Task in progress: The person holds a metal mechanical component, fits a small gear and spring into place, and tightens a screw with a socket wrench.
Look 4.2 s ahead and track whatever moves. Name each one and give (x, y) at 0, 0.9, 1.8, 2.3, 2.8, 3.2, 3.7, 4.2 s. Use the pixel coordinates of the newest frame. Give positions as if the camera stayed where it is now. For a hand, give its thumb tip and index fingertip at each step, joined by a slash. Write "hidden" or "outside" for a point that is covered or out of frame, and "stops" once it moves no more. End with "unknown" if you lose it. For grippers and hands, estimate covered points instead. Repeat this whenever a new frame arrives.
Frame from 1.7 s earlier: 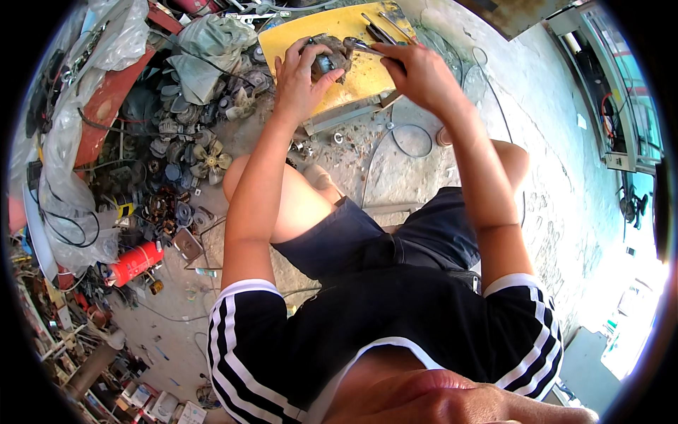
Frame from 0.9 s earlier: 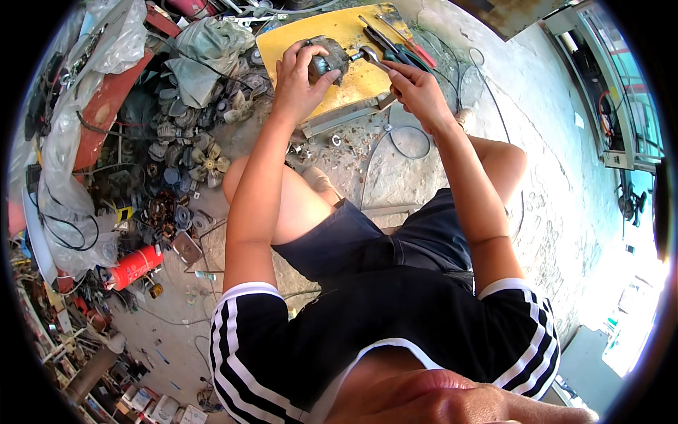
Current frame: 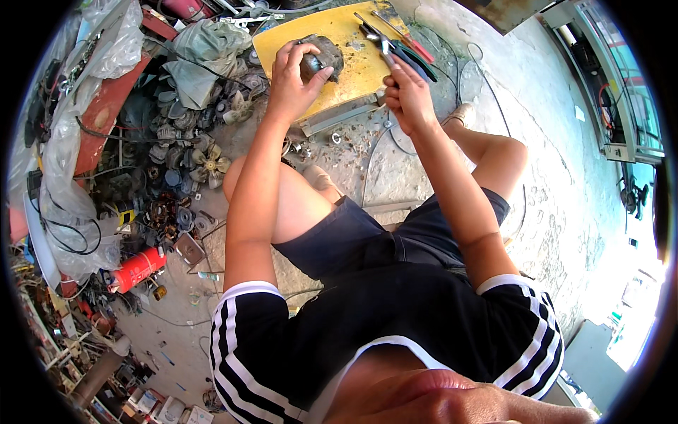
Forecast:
ratchet socket wrench: (389, 58) (372, 61) (373, 58) (366, 54) (372, 53) (359, 56) (348, 53) (345, 57)
left hand: (331, 70)/(316, 51) (333, 71)/(321, 40) (340, 73)/(324, 37) (324, 25)/(302, 19) (334, 26)/(319, 24) (325, 29)/(313, 22) (320, 29)/(309, 19) (317, 28)/(304, 15)
right hand: (390, 67)/(382, 58) (380, 66)/(367, 67) (378, 61)/(373, 65) (368, 54)/(373, 59) (371, 55)/(371, 53) (361, 57)/(364, 61) (359, 64)/(352, 62) (347, 63)/(349, 67)

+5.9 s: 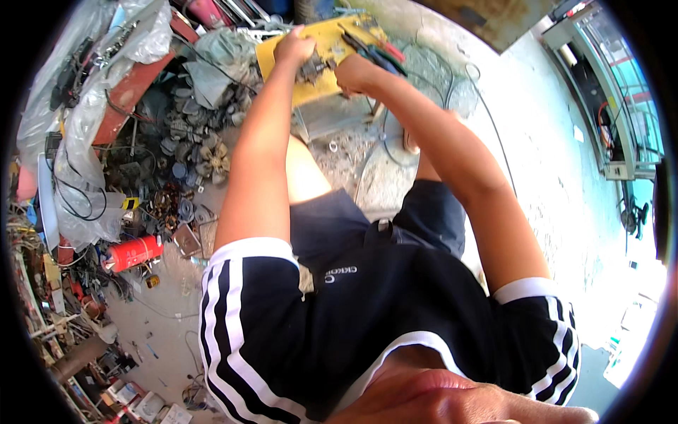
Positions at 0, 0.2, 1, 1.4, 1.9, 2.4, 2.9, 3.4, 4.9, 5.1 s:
ratchet socket wrench: (335, 66) (338, 60) (340, 52) (345, 54) (349, 63) (352, 62) (355, 65) (341, 55) stops
left hand: (318, 42)/(305, 28) (319, 41)/(304, 29) (317, 37)/(307, 38) (314, 41)/(322, 50) (312, 38)/(320, 52) (312, 37)/(318, 51) (319, 38)/(326, 50) (310, 38)/(320, 50) stops
right hand: (353, 91)/(352, 91) (337, 72)/(344, 73) (339, 53)/(344, 57) (347, 59)/(356, 58) (352, 69)/(362, 75) (358, 71)/(368, 70) (354, 75)/(368, 76) (338, 61)/(342, 61) (347, 63)/(347, 70) (349, 62)/(342, 67)

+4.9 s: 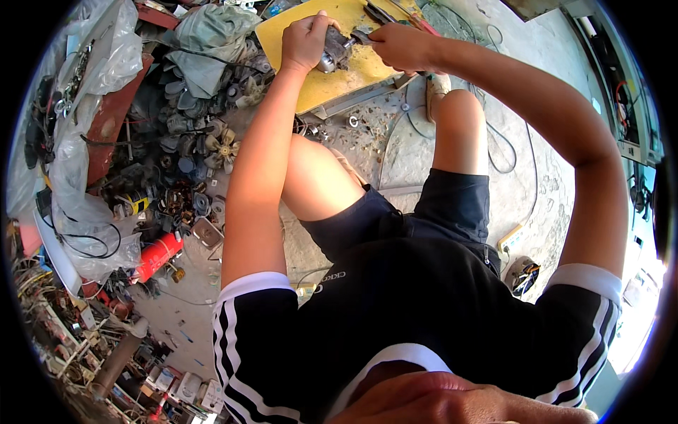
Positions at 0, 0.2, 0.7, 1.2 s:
ratchet socket wrench: (368, 39) (370, 43) (373, 46) (379, 51)

